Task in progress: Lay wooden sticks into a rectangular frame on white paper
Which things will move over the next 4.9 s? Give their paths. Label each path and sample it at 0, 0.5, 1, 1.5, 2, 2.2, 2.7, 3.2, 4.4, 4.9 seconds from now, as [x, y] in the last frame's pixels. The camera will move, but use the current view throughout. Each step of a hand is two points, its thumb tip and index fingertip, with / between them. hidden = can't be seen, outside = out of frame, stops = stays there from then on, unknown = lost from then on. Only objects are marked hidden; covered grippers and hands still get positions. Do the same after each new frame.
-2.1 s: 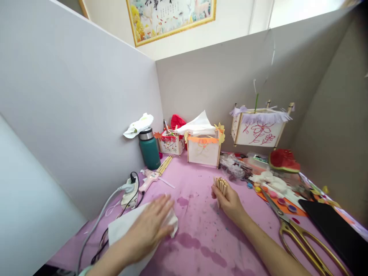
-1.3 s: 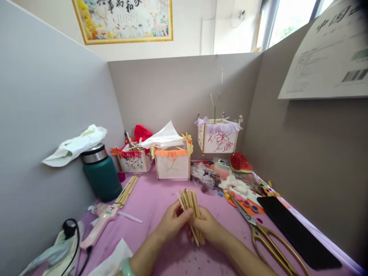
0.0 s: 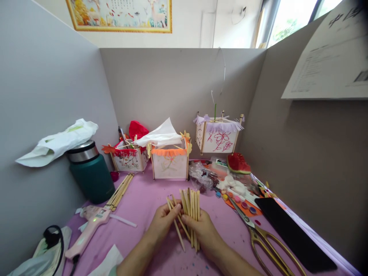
bundle of wooden sticks: [190, 215] [190, 218] [196, 200] [202, 203] [201, 206] [205, 201] [184, 211] [179, 220] hidden [189, 225]
left hand: [182, 204]/[187, 202] [180, 202]/[187, 205] [180, 203]/[182, 208] [166, 209]/[167, 204] [180, 209]/[180, 209] [180, 204]/[181, 202] [191, 219]/[187, 198] [194, 226]/[195, 219] unknown
right hand: [180, 214]/[177, 203] [181, 218]/[178, 214] [191, 203]/[191, 203] [203, 210]/[208, 201] [209, 214]/[205, 208] [196, 201]/[192, 198] [182, 221]/[177, 209] [174, 236]/[170, 229] unknown

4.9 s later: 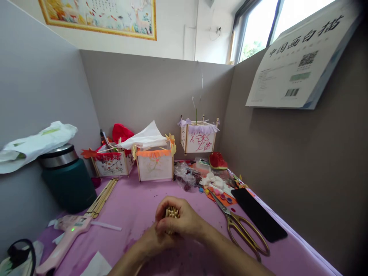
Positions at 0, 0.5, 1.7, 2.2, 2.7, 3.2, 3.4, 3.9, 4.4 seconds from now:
bundle of wooden sticks: [172, 215] [164, 217] [134, 196] [135, 197] [126, 196] [131, 196] [139, 199] [147, 206] [147, 194]
flat white paper sheet: [147, 137] [147, 137] [144, 138] [141, 112] [206, 211] [161, 259] [166, 256] [168, 266] [173, 244]
right hand: [156, 227]/[160, 218] [156, 192]/[162, 207] [151, 133]/[150, 123] [148, 99]/[144, 97] [208, 154]/[206, 157] [154, 253]/[149, 220] outside/[165, 261] [178, 239]/[180, 236] [192, 204]/[192, 205]

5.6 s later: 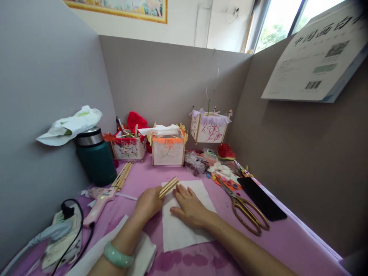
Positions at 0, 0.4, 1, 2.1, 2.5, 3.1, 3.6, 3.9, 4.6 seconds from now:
bundle of wooden sticks: [167, 189] [176, 207] [179, 231] [170, 190] [174, 198] [174, 200] [174, 199] [169, 188] [171, 191]
flat white paper sheet: [187, 215] [188, 215] [189, 213] [193, 231] [191, 231] [194, 231] stops
left hand: [161, 198]/[164, 194] [166, 224]/[167, 220] [163, 244]/[168, 245] [169, 201]/[167, 201] [167, 212]/[175, 201] [167, 212]/[171, 195] [167, 213]/[171, 194] [168, 203]/[169, 200] [164, 205]/[170, 195]
right hand: [171, 211]/[172, 191] [220, 234]/[217, 236] [225, 233]/[221, 237] outside/[157, 239] [192, 231]/[193, 205] [198, 212]/[204, 192] [197, 274]/[194, 225] outside/[186, 225] outside

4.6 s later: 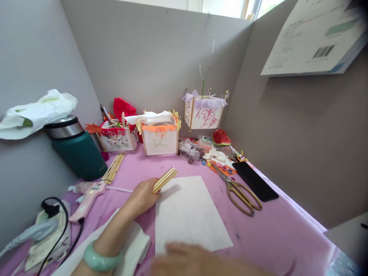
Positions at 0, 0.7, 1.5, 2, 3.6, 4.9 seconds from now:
bundle of wooden sticks: [164, 181] [157, 173] [162, 172] [166, 180] stops
left hand: [157, 195]/[163, 184] [156, 183]/[155, 182] [157, 181]/[157, 180] [159, 188]/[160, 187] [159, 188]/[160, 187] [175, 183]/[175, 188]
right hand: outside/[151, 275] [203, 175]/[202, 177] [202, 172]/[201, 174] [192, 203]/[191, 181] unknown

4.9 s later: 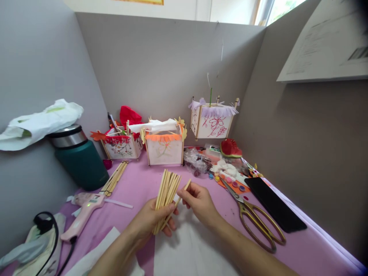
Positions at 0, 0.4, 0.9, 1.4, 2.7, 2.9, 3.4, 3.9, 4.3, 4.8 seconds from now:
bundle of wooden sticks: [166, 199] [164, 198] [152, 188] [153, 188] [165, 201] [165, 201] [155, 191] [152, 190] [153, 190] [155, 191]
pale wooden stick: [179, 199] [175, 202] [175, 222] [167, 245] [177, 202] [184, 190] [168, 244] [167, 244] [164, 247] [164, 246]
left hand: [177, 204]/[177, 208] [177, 206]/[174, 206] [165, 193]/[160, 201] [163, 192]/[158, 201] [174, 212]/[178, 212] [173, 211]/[172, 211] [166, 201]/[164, 202] [165, 198]/[162, 198] [165, 198]/[163, 197] [165, 199]/[164, 203]
right hand: [178, 189]/[185, 197] [178, 189]/[181, 199] [176, 203]/[181, 217] [168, 225]/[171, 234] [180, 190]/[178, 195] [192, 179]/[192, 185] [169, 219]/[172, 229] [166, 218]/[170, 225] [165, 221]/[168, 229] [163, 219]/[168, 224]

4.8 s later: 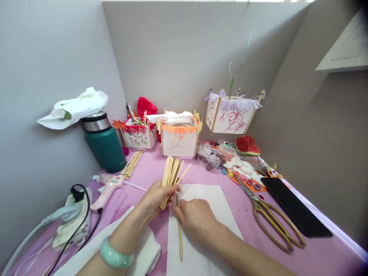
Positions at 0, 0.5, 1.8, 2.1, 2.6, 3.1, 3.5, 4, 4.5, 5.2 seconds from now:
bundle of wooden sticks: [171, 178] [182, 181] [167, 178] [175, 184] [176, 186] [179, 182] [161, 175] [162, 175] [163, 176] [165, 176]
darker wooden stick: hidden hidden [175, 178] [184, 186] [183, 188] [197, 177] [192, 191] [191, 194] stops
left hand: [181, 185]/[179, 189] [189, 193]/[188, 198] [179, 184]/[179, 180] [187, 191]/[189, 189] [185, 190]/[189, 195] [188, 186]/[188, 198] [173, 175]/[169, 182] [174, 176]/[169, 182] [174, 177]/[171, 183] [176, 178]/[175, 183]
right hand: [178, 204]/[181, 210] [193, 178]/[192, 183] [198, 180]/[195, 181] [194, 177]/[195, 179] [193, 183]/[187, 182] [203, 171]/[198, 173] [192, 190]/[188, 191] [189, 193]/[188, 195] stops

